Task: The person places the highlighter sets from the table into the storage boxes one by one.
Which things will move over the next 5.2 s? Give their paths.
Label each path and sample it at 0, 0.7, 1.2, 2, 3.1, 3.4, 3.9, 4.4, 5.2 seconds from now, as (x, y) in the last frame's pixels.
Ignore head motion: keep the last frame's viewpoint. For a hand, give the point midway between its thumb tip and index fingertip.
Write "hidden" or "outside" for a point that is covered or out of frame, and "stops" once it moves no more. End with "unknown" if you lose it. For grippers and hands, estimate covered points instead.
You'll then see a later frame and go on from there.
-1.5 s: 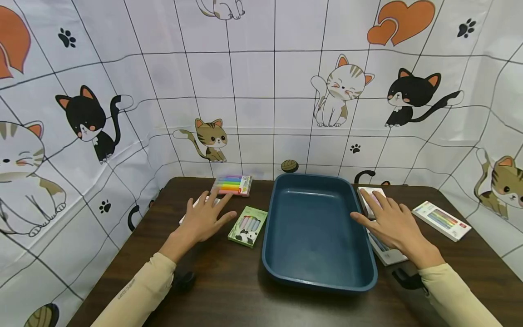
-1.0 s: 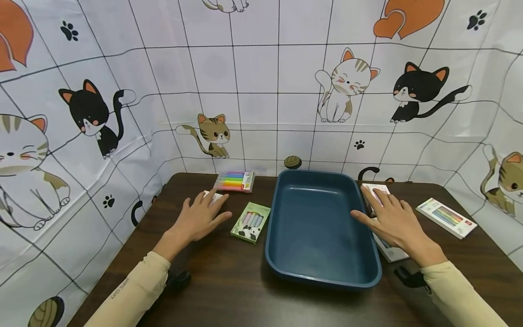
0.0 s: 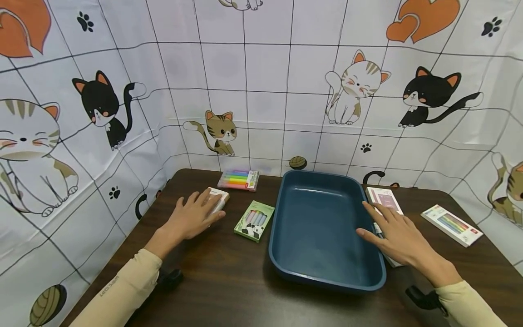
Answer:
right hand: (358, 216) (358, 223) (361, 233) (364, 230) stops

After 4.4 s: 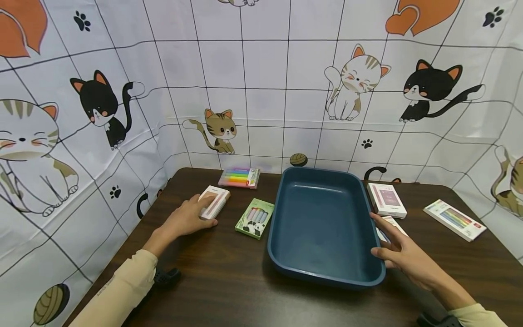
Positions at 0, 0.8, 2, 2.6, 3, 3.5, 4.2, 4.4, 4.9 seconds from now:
white highlighter box with orange label: (212, 201) (211, 201) (207, 192) (220, 176) (232, 173) (254, 178) (277, 186) (285, 189) (305, 211)
left hand: (214, 208) (206, 210) (202, 193) (214, 182) (224, 179) (246, 184) (267, 189) (272, 192) (289, 212)

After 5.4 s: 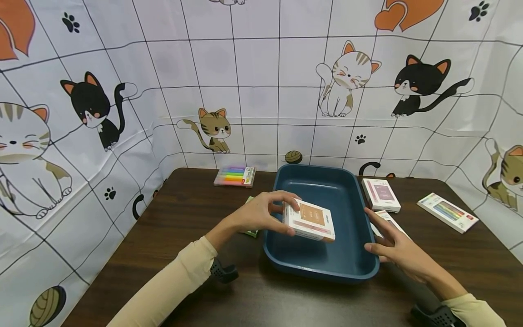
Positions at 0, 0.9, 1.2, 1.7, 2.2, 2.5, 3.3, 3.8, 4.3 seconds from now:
white highlighter box with orange label: (310, 220) (320, 233) (325, 244) (325, 252) stops
left hand: (292, 220) (304, 230) (308, 216) (301, 206) (295, 209) (285, 206) (260, 203) (250, 207) (249, 212)

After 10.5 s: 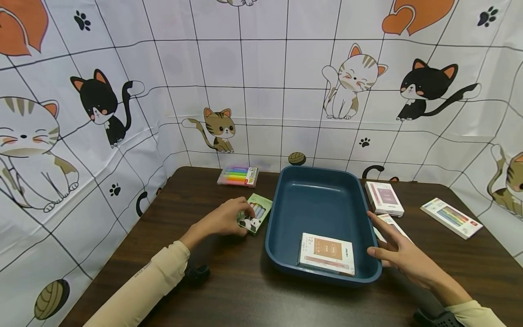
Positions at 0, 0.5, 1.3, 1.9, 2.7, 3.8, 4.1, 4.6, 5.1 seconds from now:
green panda highlighter box: (255, 213) (249, 201) (266, 186) (287, 189) (307, 195) (311, 202) (308, 213) stops
left hand: (248, 223) (244, 211) (261, 198) (280, 200) (300, 206) (304, 212) (301, 209) (298, 204) (283, 192)

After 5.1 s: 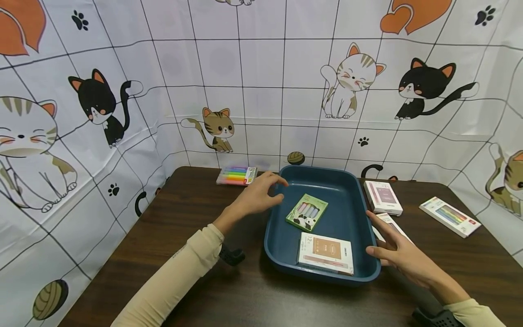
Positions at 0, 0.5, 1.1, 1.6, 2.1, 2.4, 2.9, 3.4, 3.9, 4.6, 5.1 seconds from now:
left hand: (282, 191) (260, 182) (241, 182) (231, 180) (228, 179) (226, 179) (229, 180) (229, 180) (230, 179) stops

